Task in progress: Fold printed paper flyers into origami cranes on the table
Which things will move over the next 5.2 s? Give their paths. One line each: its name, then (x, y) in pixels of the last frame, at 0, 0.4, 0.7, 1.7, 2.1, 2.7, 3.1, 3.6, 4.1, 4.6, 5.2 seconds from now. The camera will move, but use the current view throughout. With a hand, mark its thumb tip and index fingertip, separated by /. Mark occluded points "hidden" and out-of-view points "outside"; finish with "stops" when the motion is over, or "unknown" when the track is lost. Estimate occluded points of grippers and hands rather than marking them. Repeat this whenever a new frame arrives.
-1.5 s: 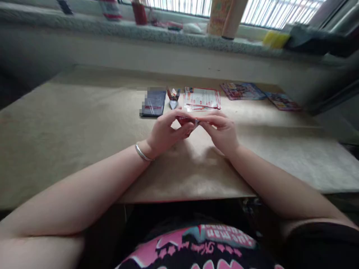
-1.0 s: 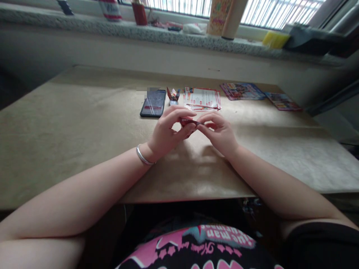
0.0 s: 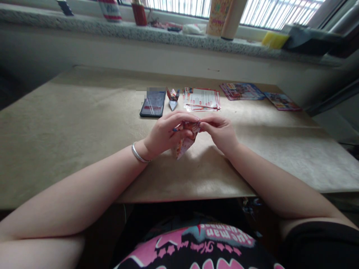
left hand: (195, 138)/(198, 123) (195, 130)/(194, 121) (191, 123)/(192, 119) (197, 129)/(192, 126) (194, 125)/(187, 127) (195, 122)/(189, 125) (195, 123)/(190, 126) (195, 124)/(189, 125) (192, 123)/(187, 126) stops

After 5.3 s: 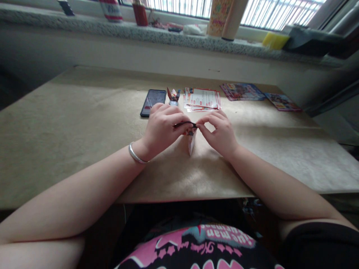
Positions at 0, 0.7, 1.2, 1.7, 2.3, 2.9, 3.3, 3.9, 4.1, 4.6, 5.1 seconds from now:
partly folded colorful paper flyer: (191, 132) (191, 132) (193, 131) (195, 129) (203, 107) (195, 118) (194, 123) (194, 126) (193, 127) (193, 126) (194, 124)
left hand: (193, 124)/(187, 125) (193, 123)/(187, 124) (196, 125)/(188, 125) (190, 121)/(190, 122) (181, 112)/(184, 103) (189, 130)/(193, 126) (186, 131)/(192, 134) (186, 136)/(188, 140) (186, 129)/(186, 132) (187, 129)/(190, 132) (193, 138)/(190, 136)
right hand: (198, 124)/(198, 128) (198, 125)/(199, 129) (200, 124)/(201, 129) (203, 122)/(201, 125) (212, 114)/(216, 115) (198, 132)/(199, 128) (203, 125)/(202, 123) (206, 131)/(200, 134) (203, 136)/(200, 139) (203, 137)/(199, 140) (202, 132)/(202, 132)

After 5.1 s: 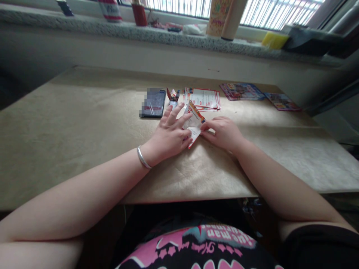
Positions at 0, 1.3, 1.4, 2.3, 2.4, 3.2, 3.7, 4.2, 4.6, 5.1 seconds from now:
left hand: (192, 139)/(190, 136) (194, 142)/(190, 138) (194, 142)/(190, 138) (188, 138)/(193, 134) (187, 138)/(194, 134) (188, 138)/(194, 133) (190, 138)/(197, 111) (189, 141)/(201, 116) (191, 143)/(195, 130) (194, 145)/(197, 132)
right hand: (202, 132)/(202, 132) (202, 126)/(205, 124) (201, 128)/(205, 124) (201, 121)/(208, 112) (203, 117)/(211, 114) (200, 123)/(208, 123) (199, 125)/(203, 126) (198, 129)/(201, 128) (201, 126)/(201, 122) (200, 126)/(201, 123)

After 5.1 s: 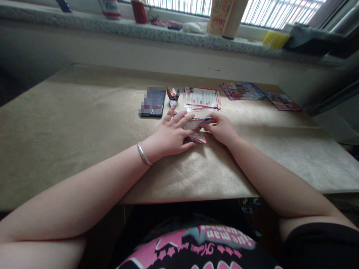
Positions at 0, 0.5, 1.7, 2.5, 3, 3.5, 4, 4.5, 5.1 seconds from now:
partly folded colorful paper flyer: (196, 128) (197, 127) (196, 128) (193, 124) (195, 122) stops
left hand: (195, 145)/(198, 131) (194, 142)/(197, 130) (193, 135)/(197, 121) (193, 130)/(187, 122) (195, 124)/(194, 119) (196, 125)/(192, 122) (192, 125)/(190, 127) (195, 126)/(190, 128) (196, 128)/(187, 131)
right hand: (201, 126)/(202, 123) (201, 125)/(203, 122) (199, 134)/(193, 127) (199, 129)/(193, 126) (200, 126)/(195, 124) (202, 123)/(201, 123) (198, 127)/(199, 129) (197, 128)/(197, 130) (204, 126)/(203, 127)

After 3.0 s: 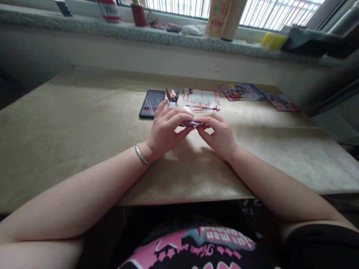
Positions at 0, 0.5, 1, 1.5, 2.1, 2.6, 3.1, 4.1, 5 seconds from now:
partly folded colorful paper flyer: (194, 124) (193, 122) (195, 121) (194, 122) (194, 122) (194, 121) (193, 120) (198, 130) (197, 129)
left hand: (193, 126)/(192, 121) (194, 126)/(191, 124) (191, 126)/(188, 128) (193, 128)/(189, 129) (194, 129)/(186, 133) (190, 127)/(184, 131) (188, 129)/(187, 133) (187, 137)/(195, 128) (191, 134)/(191, 132)
right hand: (199, 127)/(193, 125) (200, 125)/(199, 125) (196, 128)/(198, 131) (195, 129)/(195, 131) (203, 127)/(201, 129) (204, 125)/(203, 127) (204, 122)/(208, 110) (204, 126)/(202, 118) (200, 125)/(211, 116)

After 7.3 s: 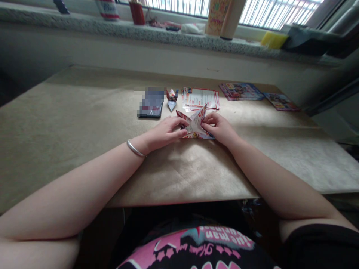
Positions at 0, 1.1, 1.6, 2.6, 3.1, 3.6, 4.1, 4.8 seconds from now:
partly folded colorful paper flyer: (195, 125) (192, 120) (191, 116) (189, 118) (191, 117) (191, 118) stops
left hand: (189, 132)/(189, 127) (181, 123)/(186, 122) (186, 118)/(177, 112) (193, 125)/(184, 112) (195, 128)/(189, 118) (194, 131)/(190, 118) (197, 133)/(192, 117) (193, 122)/(189, 125)
right hand: (200, 126)/(204, 124) (198, 128)/(197, 125) (197, 124)/(198, 123) (191, 125)/(195, 121) (189, 127)/(194, 125) (187, 129)/(194, 126) (188, 128)/(194, 124) (190, 123)/(195, 126)

